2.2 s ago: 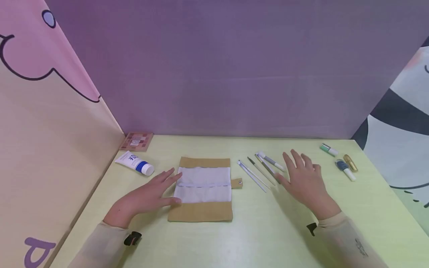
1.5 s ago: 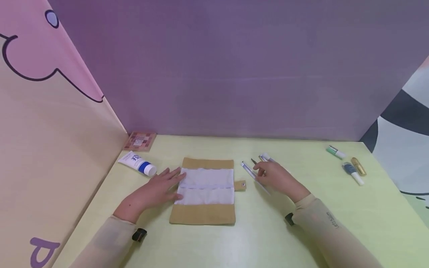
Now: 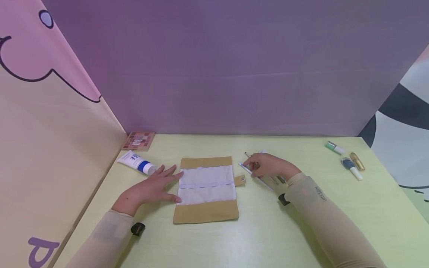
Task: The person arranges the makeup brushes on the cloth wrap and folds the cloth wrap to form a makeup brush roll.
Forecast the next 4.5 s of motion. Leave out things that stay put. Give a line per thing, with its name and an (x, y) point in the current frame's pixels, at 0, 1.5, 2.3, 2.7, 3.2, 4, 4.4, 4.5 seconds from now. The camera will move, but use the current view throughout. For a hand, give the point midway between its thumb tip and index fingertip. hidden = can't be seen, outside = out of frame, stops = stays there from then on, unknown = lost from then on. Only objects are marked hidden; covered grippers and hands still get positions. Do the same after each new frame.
light blue makeup brush: (255, 176) (251, 167) (223, 161) (209, 159) (192, 160) (185, 169) (184, 175) (184, 177)
right hand: (241, 170) (237, 157) (212, 146) (201, 144) (187, 145) (178, 154) (177, 159) (177, 160)

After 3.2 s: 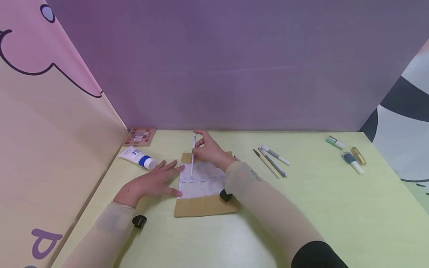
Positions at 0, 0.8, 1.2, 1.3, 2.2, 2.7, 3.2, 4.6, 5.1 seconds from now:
light blue makeup brush: (193, 155) (186, 164) (185, 170) (185, 172) (184, 183) stops
right hand: (188, 141) (179, 149) (178, 154) (178, 156) (180, 169) (183, 165) (200, 152) (240, 161) (240, 163)

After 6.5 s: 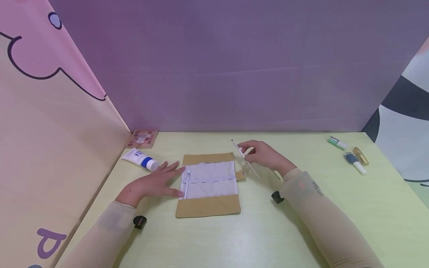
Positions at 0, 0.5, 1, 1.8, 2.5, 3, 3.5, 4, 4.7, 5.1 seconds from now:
thin white makeup brush: (245, 159) (233, 152) (216, 155) (199, 157) (198, 161) (195, 171) (194, 176) (194, 181) stops
right hand: (235, 152) (224, 144) (209, 141) (194, 143) (192, 149) (189, 155) (187, 159) (187, 166) (188, 170) (190, 165)

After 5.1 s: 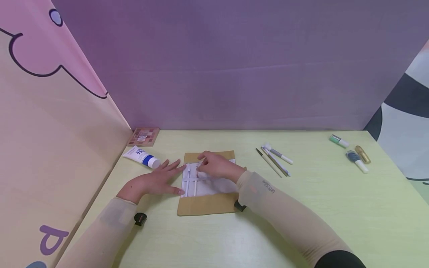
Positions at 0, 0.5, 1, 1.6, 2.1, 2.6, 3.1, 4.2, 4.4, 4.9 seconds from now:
beige makeup brush with black tip: (269, 163) (269, 163) (269, 163) (269, 163) (268, 163) (267, 164) (266, 163) (258, 156) (253, 153) (241, 150)
right hand: (192, 163) (208, 147) (242, 135) (254, 145) (254, 152) (253, 155) (253, 155) (246, 150) (244, 149) (232, 141)

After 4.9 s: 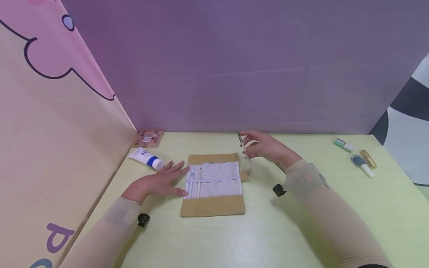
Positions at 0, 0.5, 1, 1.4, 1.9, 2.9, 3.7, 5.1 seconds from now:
beige makeup brush with black tip: (245, 152) (232, 152) (221, 155) (216, 157) (212, 160) (211, 176) (209, 183) (210, 184)
right hand: (236, 143) (223, 141) (214, 142) (209, 144) (206, 147) (205, 161) (204, 167) (249, 143)

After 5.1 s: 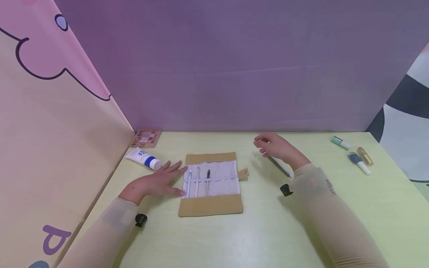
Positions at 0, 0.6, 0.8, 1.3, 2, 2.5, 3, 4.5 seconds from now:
gold makeup brush: (276, 163) (273, 163) (271, 165) (270, 166) (268, 164) (264, 163) (256, 160) (223, 155)
right hand: (247, 142) (257, 152) (257, 154) (254, 158) (250, 157) (248, 156) (242, 152) (215, 143)

